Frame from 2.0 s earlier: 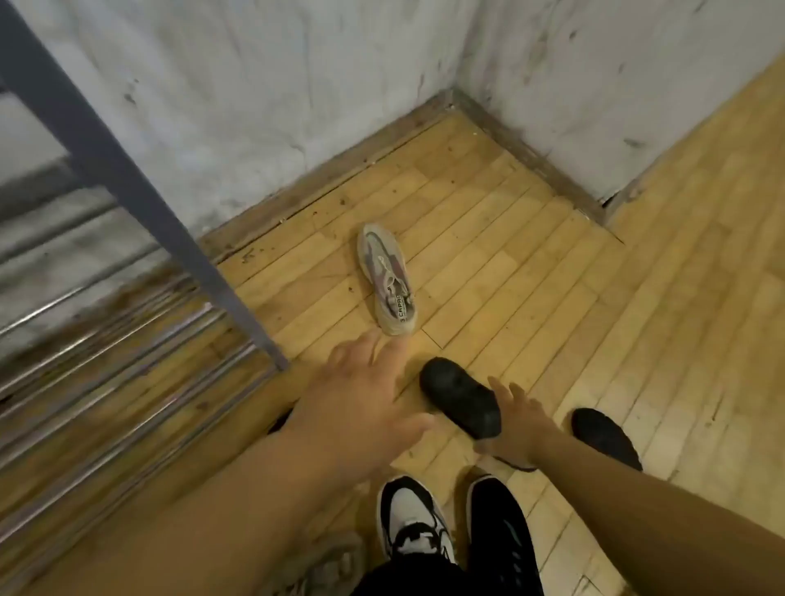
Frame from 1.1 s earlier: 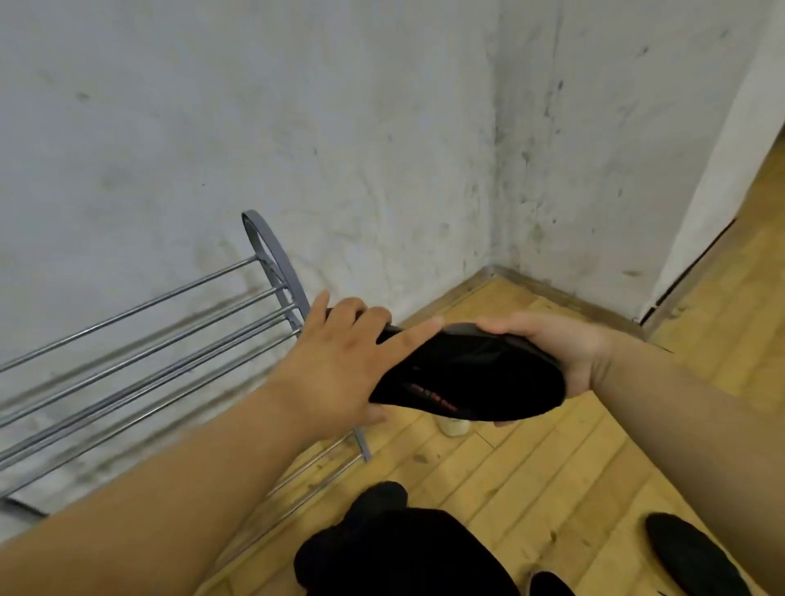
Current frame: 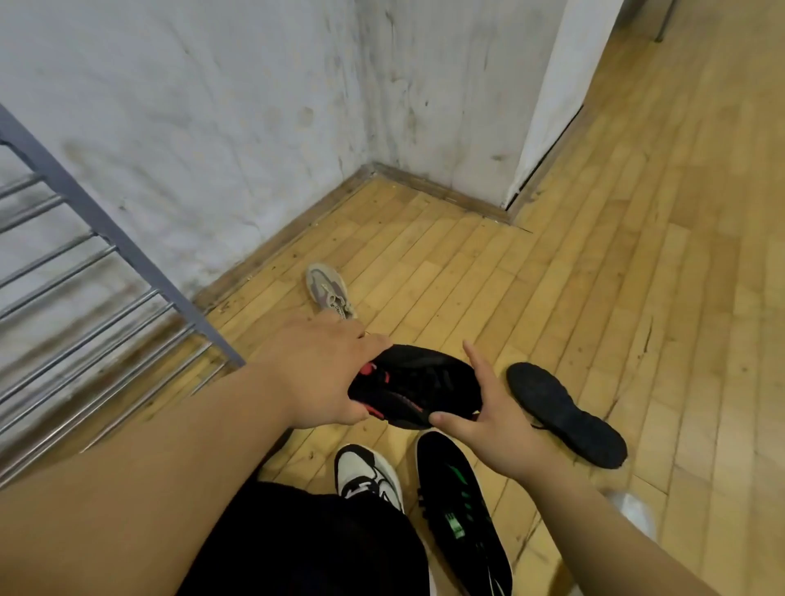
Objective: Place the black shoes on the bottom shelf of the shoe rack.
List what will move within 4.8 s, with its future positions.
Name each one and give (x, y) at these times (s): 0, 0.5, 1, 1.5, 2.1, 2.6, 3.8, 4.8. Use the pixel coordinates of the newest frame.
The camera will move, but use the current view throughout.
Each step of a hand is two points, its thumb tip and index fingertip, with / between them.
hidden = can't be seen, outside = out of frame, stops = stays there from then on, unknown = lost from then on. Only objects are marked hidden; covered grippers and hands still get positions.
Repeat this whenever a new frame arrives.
black shoe with red heel tab: (415, 386) (427, 365) (445, 363) (440, 356) (215, 346) (221, 425) (290, 393) (301, 396)
black sneaker with gray pattern: (567, 414) (567, 414) (547, 411) (471, 434) stops
black sneaker with gray pattern: (276, 449) (276, 449) (276, 449) (276, 449) (276, 449) hidden (234, 435) (264, 449)
left hand: (382, 405)/(394, 335) (409, 381)/(408, 320) (435, 376)/(429, 326) (430, 373)/(425, 316) (191, 407)/(183, 336) (190, 475)/(162, 415) (202, 459)/(186, 436) (264, 499)/(265, 451)
right hand: (428, 414)/(465, 338) (497, 406)/(530, 359) (581, 455)/(592, 396) (516, 391)/(544, 361) (269, 310)/(275, 272) (262, 371)/(246, 348) (275, 408)/(277, 367) (302, 447)/(287, 405)

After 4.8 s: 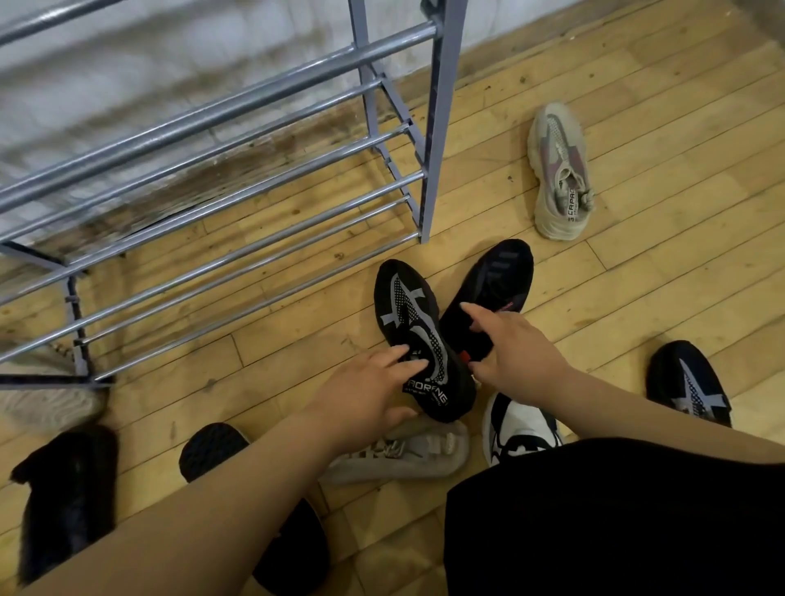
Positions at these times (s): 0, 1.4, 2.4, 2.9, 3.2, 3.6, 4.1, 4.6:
black shoe with red heel tab: (488, 299) (365, 359) outside outside outside outside hidden hidden
black sneaker with gray pattern: (421, 340) (336, 379) stops
left hand: (416, 407)/(428, 349) (148, 477)/(196, 405) outside outside outside outside unknown
right hand: (470, 364)/(465, 300) (386, 331)/(371, 338) outside outside outside outside unknown

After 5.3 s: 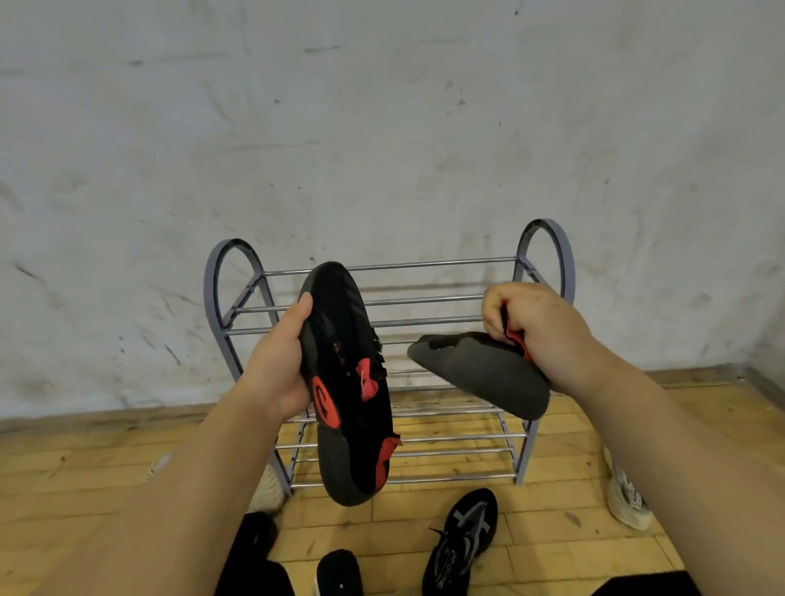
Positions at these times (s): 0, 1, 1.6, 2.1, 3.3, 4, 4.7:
black shoe with red heel tab: (483, 369) (433, 294) (428, 295) (425, 292) (439, 298) (451, 298) (408, 407)
black shoe with red heel tab: (347, 383) (335, 362) (346, 353) (352, 344) (364, 299) (361, 303) (304, 478)
left hand: (313, 300)/(343, 309) (295, 292)/(329, 301) (296, 285)/(331, 293) (280, 270)/(260, 254) (389, 306)/(361, 278) (371, 321)/(360, 298) (273, 491)/(307, 451)
right hand: (510, 321)/(500, 336) (431, 305)/(420, 308) (418, 327)/(424, 273) (381, 365)/(368, 316) (449, 317)/(460, 286) (466, 335)/(472, 293) (473, 402)/(437, 375)

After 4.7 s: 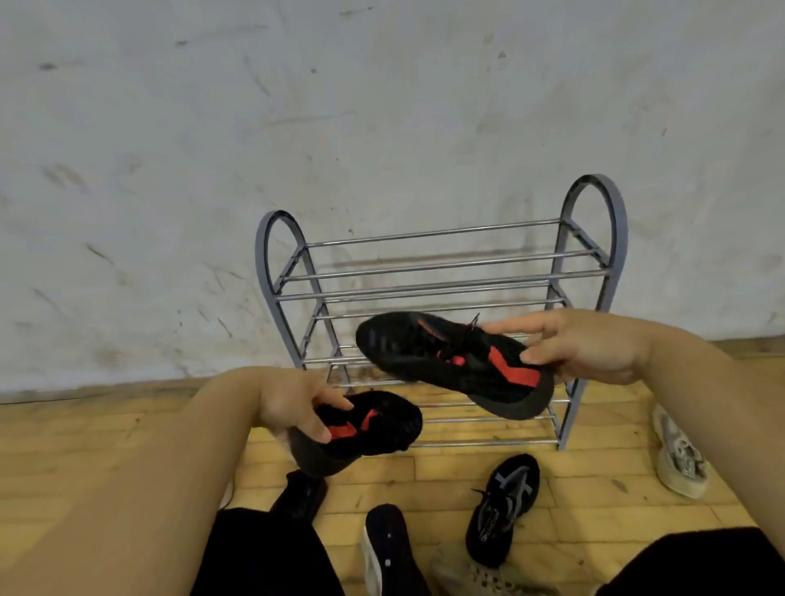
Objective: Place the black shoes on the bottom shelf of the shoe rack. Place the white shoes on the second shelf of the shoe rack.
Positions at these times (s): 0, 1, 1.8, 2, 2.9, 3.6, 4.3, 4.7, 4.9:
black shoe with red heel tab: (454, 362) (396, 409) (388, 415) stops
white sneaker with green heel stripe: (392, 553) (392, 553) (392, 553) (380, 531) (345, 472) (213, 475) (235, 460) (166, 426) (138, 392)
white sneaker with green heel stripe: (219, 457) (219, 457) (219, 457) (219, 457) (219, 457) (219, 457) (216, 458) (186, 488) (113, 455)
left hand: (328, 439)/(356, 407) (359, 441)/(346, 420) (361, 463)/(347, 434) (373, 516)/(368, 507) (353, 504)/(342, 479) (239, 502)/(230, 485) (206, 493)/(211, 481) (154, 478)/(158, 474) (127, 420)/(126, 417)
right hand: (520, 357)/(482, 332) (410, 431)/(412, 410) (397, 461)/(400, 424) (389, 521)/(396, 490) (378, 488)/(371, 473) (259, 465)/(262, 454) (280, 471)/(279, 449) (252, 432)/(235, 412) (258, 383)/(238, 360)

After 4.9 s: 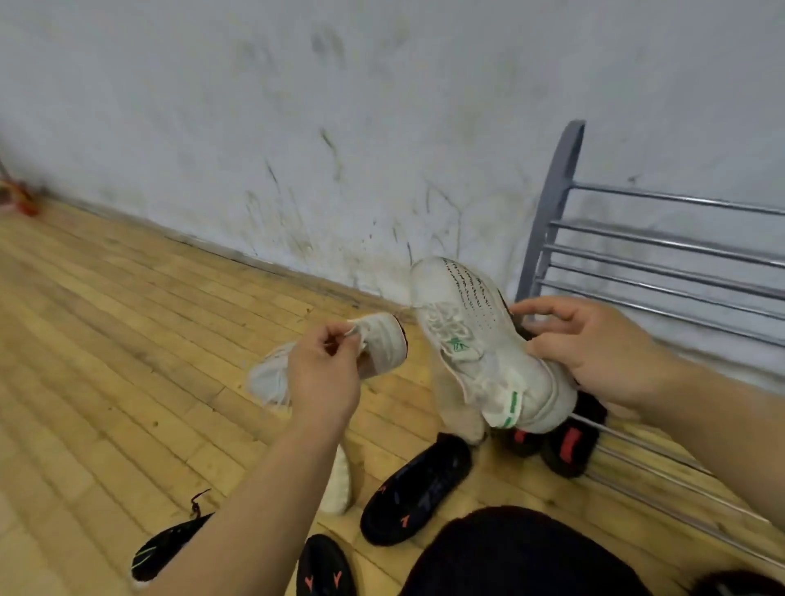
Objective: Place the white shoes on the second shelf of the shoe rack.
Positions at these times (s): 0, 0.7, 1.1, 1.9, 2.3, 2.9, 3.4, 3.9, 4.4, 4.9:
white sneaker with green heel stripe: (491, 347) outside outside outside outside outside outside (661, 404) (642, 392) (644, 392)
white sneaker with green heel stripe: (329, 359) outside (777, 285) (771, 266) (753, 270) (768, 363) (554, 447) (576, 371) (560, 364) (552, 361)
left hand: (353, 331)/(358, 329) outside outside outside outside (721, 379)/outside (528, 458)/(563, 448) (562, 397)/(569, 370) (584, 421)/(570, 381) (543, 411)/(527, 366)
right hand: (520, 353)/(504, 315) outside outside outside outside outside outside (692, 427)/(697, 400) (621, 433)/(655, 389) (622, 441)/(657, 394)

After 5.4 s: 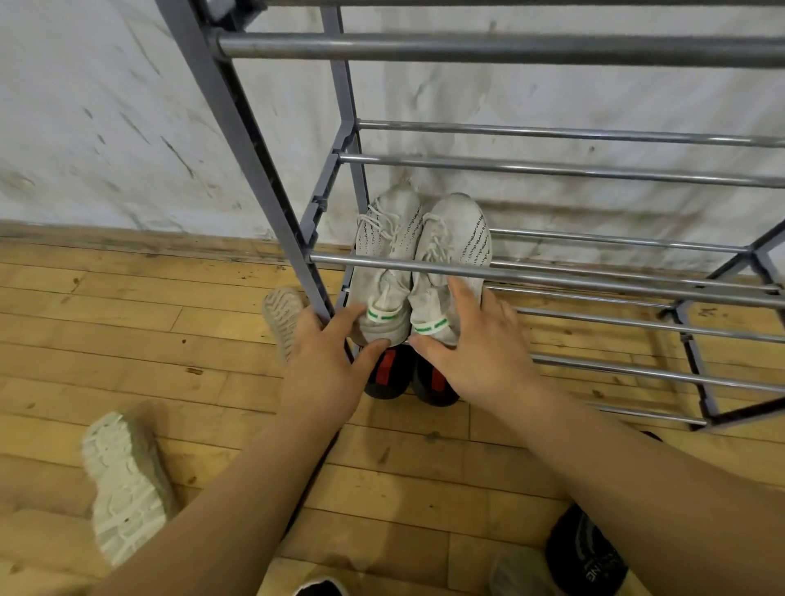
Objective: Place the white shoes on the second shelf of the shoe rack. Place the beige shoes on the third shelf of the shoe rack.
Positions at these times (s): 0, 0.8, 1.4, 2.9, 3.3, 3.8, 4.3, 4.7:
white sneaker with green heel stripe: (385, 265) (382, 293) stops
beige sneaker with yellow side stripe: (525, 574) (525, 574) outside (390, 474) (410, 474) (405, 468) (529, 444) outside
beige sneaker with yellow side stripe: (286, 320) (286, 320) (286, 320) (230, 364) (320, 460) (319, 447) (261, 414) hidden
left hand: (383, 337)/(360, 300) outside/(456, 504) (442, 570)/(414, 502) (268, 378)/(261, 350) (321, 507)/(318, 446) (345, 515)/(312, 435) outside/(179, 465) unknown
right hand: (410, 331)/(453, 272) outside/(524, 525) (484, 594)/(476, 538) (457, 449)/(455, 421) (459, 457)/(459, 427) (451, 460)/(446, 420) (693, 409)/(608, 319) unknown

